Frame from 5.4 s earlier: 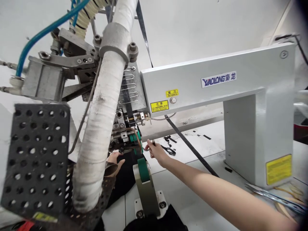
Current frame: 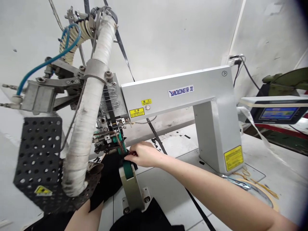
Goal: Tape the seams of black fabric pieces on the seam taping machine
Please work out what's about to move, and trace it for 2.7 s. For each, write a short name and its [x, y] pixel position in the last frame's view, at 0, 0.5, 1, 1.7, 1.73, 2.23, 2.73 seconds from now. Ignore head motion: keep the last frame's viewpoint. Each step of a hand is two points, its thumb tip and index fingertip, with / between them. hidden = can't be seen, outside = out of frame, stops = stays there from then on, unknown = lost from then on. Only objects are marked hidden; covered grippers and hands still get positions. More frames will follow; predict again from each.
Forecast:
red thread snips: [132, 153] [132, 158] [134, 158] [142, 207] [141, 219] outside outside
black fabric piece: [108, 180] [102, 187] [102, 201] outside outside outside outside
right hand: [125, 158]/[134, 160] [125, 163]/[134, 165] [125, 162]/[135, 168] [140, 208]/[140, 212] [143, 222]/[141, 223] outside outside

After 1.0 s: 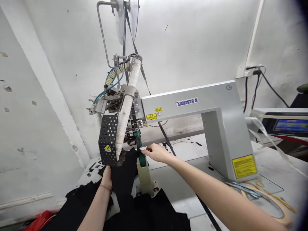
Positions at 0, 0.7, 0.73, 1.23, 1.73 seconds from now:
red thread snips: [148, 150] [153, 176] [152, 181] [162, 207] [161, 212]
black fabric piece: [124, 176] [121, 197] [121, 204] outside outside
left hand: [117, 160]/[122, 157] [113, 180]/[113, 175] [116, 185]/[113, 178] [135, 222]/[135, 208] [140, 226]/[141, 210]
right hand: [142, 151]/[148, 157] [152, 174]/[152, 181] [154, 180]/[153, 185] [158, 208]/[156, 207] [156, 215]/[154, 213]

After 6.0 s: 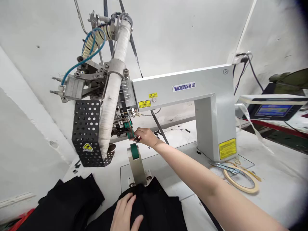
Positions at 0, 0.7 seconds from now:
red thread snips: [137, 138] [164, 193]
black fabric piece: [149, 210] outside
left hand: [138, 214]/[136, 197] [142, 205]/[139, 203]
right hand: [132, 139]/[134, 137] [165, 208]/[162, 196]

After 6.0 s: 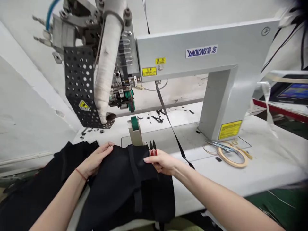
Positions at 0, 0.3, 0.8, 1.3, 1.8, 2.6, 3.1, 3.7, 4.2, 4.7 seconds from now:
red thread snips: [153, 150] [158, 159] [162, 161] [163, 182] [156, 196] [157, 195] [157, 168] [151, 164] [102, 181] [55, 150]
black fabric piece: [123, 183] [127, 186] [127, 189] [125, 189] [127, 188] [126, 183] [128, 190] [126, 190] [58, 203] [30, 198]
left hand: [115, 149]/[116, 148] [149, 198]/[143, 184] [149, 194]/[149, 196] [153, 202]/[149, 197] [148, 198]/[149, 202] [147, 188]/[147, 187] [102, 201]/[92, 213] [96, 191]/[104, 184] [43, 214]/[56, 197] outside
right hand: [145, 162]/[155, 159] [152, 165]/[159, 165] [154, 165]/[157, 165] [161, 187]/[162, 183] [155, 201]/[159, 197] [152, 201]/[156, 199] [153, 171]/[153, 164] [149, 168]/[150, 166] [94, 193]/[87, 164] [63, 148]/[57, 144]

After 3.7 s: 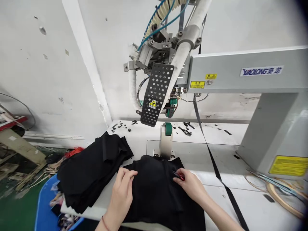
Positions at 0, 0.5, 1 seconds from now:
red thread snips: [179, 175] [137, 172] [105, 134]
black fabric piece: [154, 189] [106, 176] [85, 165]
left hand: [133, 178]/[138, 175] [99, 179]/[107, 170] [62, 163]/[57, 156]
right hand: [176, 178]/[177, 177] [129, 180]/[126, 154] [111, 134]/[106, 130]

